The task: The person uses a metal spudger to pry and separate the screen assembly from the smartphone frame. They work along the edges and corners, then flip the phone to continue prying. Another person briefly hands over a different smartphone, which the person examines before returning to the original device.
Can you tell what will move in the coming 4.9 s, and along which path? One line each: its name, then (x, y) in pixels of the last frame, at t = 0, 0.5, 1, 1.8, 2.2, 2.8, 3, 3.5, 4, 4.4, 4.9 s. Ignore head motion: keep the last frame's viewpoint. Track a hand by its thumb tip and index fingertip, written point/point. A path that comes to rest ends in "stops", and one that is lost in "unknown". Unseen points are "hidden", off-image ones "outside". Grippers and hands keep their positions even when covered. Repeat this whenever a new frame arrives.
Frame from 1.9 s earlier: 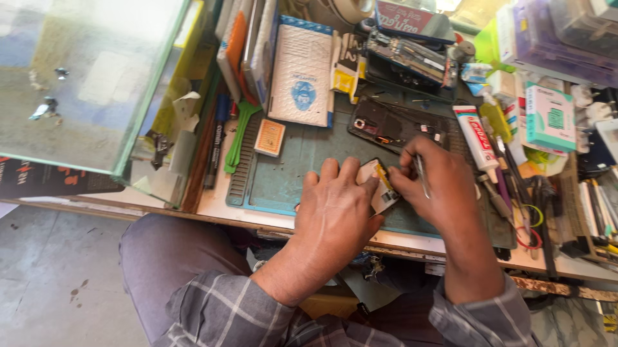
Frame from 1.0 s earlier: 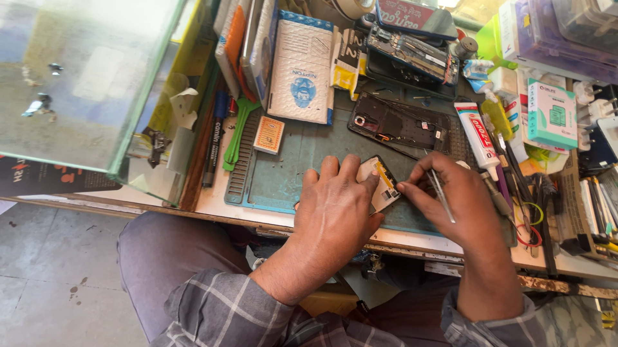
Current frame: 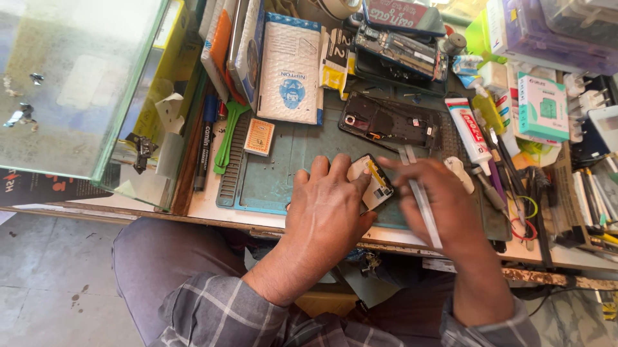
metal tweezers: (420, 197) (413, 195) (432, 207) (443, 222) (445, 213) (441, 208) (446, 214) (464, 215) (501, 214) (424, 221) (409, 233)
phone screen assembly with yellow tape strip: (367, 185) (366, 186) (364, 186) (365, 185) (364, 186) (363, 185) (364, 184) (364, 187) (334, 147) (329, 149) (310, 140)
left hand: (370, 218)/(366, 175) (368, 219)/(363, 178) (367, 219)/(362, 177) (368, 220)/(362, 176) (368, 220)/(361, 177) (368, 220)/(361, 180) (368, 220)/(362, 175) (369, 214)/(365, 151) (355, 171)/(329, 108) (350, 173)/(322, 114) (332, 163)/(305, 105)
right hand: (403, 190)/(402, 177) (402, 187)/(399, 182) (417, 193)/(415, 195) (411, 205)/(416, 195) (412, 198)/(413, 197) (407, 185)/(417, 179) (413, 193)/(415, 190) (428, 196)/(441, 200) (454, 190)/(446, 181) (418, 199)/(422, 166) (394, 205)/(397, 192)

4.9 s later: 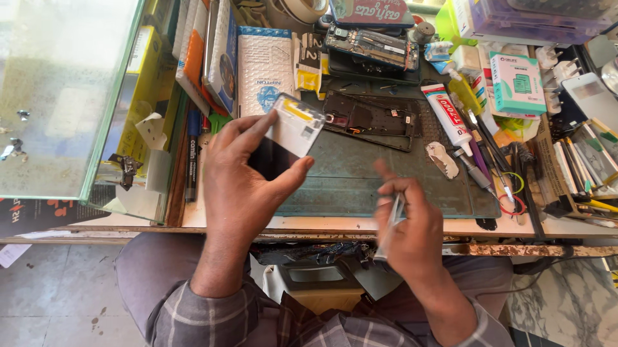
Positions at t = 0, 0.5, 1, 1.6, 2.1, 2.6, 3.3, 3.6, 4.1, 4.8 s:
metal tweezers: (391, 224) (358, 227) (338, 259) (385, 232) (442, 187) (425, 191) (424, 211) (480, 211) (438, 243) (467, 227)
phone screen assembly with yellow tape strip: (282, 145) (287, 142) (288, 142) (333, 158) (366, 189) (358, 185) (357, 192) (359, 190) (358, 190) (344, 180)
left hand: (306, 165)/(273, 112) (310, 160)/(278, 112) (311, 159)/(279, 111) (362, 170)/(314, 102) (326, 197)/(309, 155) (328, 207)/(308, 164) (333, 208)/(312, 163) (333, 207)/(313, 161) (334, 209)/(308, 162) (335, 207)/(298, 149)
right hand: (374, 198)/(376, 186) (327, 209)/(357, 162) (305, 234)/(314, 222) (343, 205)/(362, 203) (392, 182)/(409, 180) (390, 177)/(402, 172) (399, 188)/(399, 185) (450, 179)/(440, 171) (391, 239)/(426, 206) (439, 193)/(424, 179)

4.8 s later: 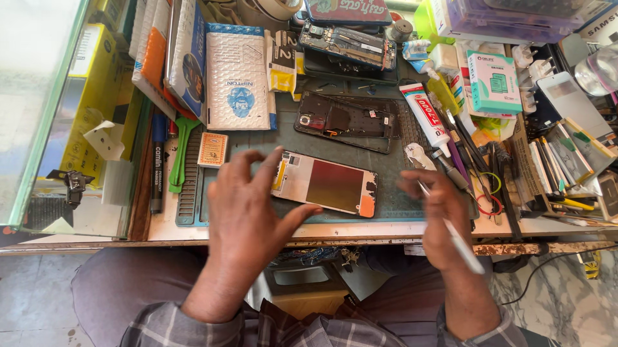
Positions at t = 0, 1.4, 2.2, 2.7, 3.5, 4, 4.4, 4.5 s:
metal tweezers: (451, 228) (414, 210) (402, 204) (413, 209) (413, 202) (390, 228) (413, 208) (422, 200)
phone screen assembly with yellow tape strip: (324, 183) (315, 183) (309, 186) (305, 191) (308, 192) (294, 186) stops
left hand: (315, 212)/(275, 152) (336, 222)/(322, 166) (337, 225)/(324, 169) (336, 226)/(324, 173) (337, 226)/(324, 171) (338, 212)/(331, 183) (293, 178)/(284, 180) (271, 167)/(252, 176)
right hand: (422, 194)/(407, 179) (382, 194)/(385, 186) (374, 188)/(380, 183) (379, 189)/(381, 182) (384, 189)/(385, 180) (360, 223)/(370, 207) (383, 197)/(389, 189) (392, 183)/(398, 178)

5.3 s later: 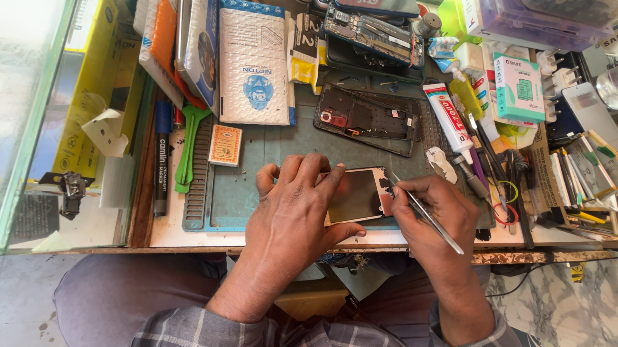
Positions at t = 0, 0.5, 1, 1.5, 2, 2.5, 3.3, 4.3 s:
metal tweezers: (427, 215) (433, 208) (438, 197) (430, 195) (434, 196) (430, 191) (435, 192) (429, 195)
right hand: (397, 192)/(404, 187) (398, 185)/(402, 182) (399, 179)/(405, 176) (396, 175)/(399, 171) (397, 178)/(401, 173) (391, 174)/(395, 172) (394, 174)/(400, 171) (397, 187)/(402, 173)

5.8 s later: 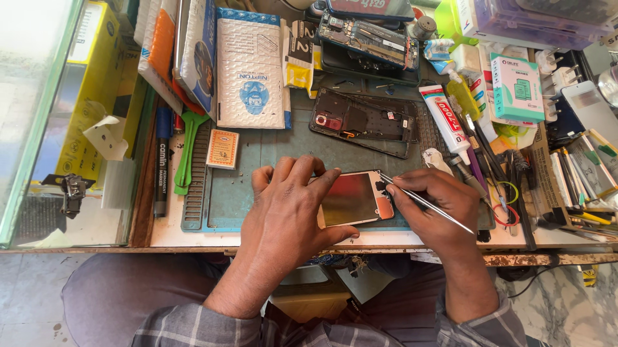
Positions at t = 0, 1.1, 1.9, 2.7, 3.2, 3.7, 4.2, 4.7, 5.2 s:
metal tweezers: (425, 202) (440, 200) (456, 190) (433, 193) (433, 188) stops
left hand: (353, 241)/(336, 173) (355, 247)/(338, 169) (308, 165)/(279, 177) (340, 241)/(322, 169) (335, 229)/(325, 166) stops
right hand: (392, 188)/(399, 181) (401, 189)/(408, 183) (416, 180)/(419, 166) (396, 181)/(398, 171) (394, 177)/(397, 170) stops

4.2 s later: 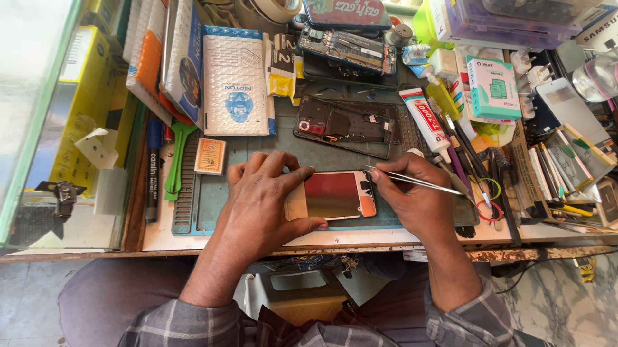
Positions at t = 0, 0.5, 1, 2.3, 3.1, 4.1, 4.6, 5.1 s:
metal tweezers: (413, 180) (414, 183) (415, 183) (399, 225) (411, 179) (397, 172) (367, 172) (379, 174)
phone screen assembly with yellow tape strip: (323, 196) (322, 196) (323, 195) (333, 189) (323, 195) (323, 194) (319, 195) (317, 196)
left hand: (321, 228)/(310, 169) (323, 229)/(310, 171) (322, 229)/(310, 169) (345, 225)/(342, 217) (311, 231)/(281, 170) (307, 234)/(283, 172) (302, 231)/(283, 171) (301, 233)/(281, 171)
right hand: (373, 174)/(378, 170) (373, 173)/(379, 170) (374, 173)/(379, 170) (375, 234)/(379, 219) (382, 172)/(381, 166) (361, 172)/(361, 165) (335, 173)/(332, 164) (348, 173)/(346, 167)

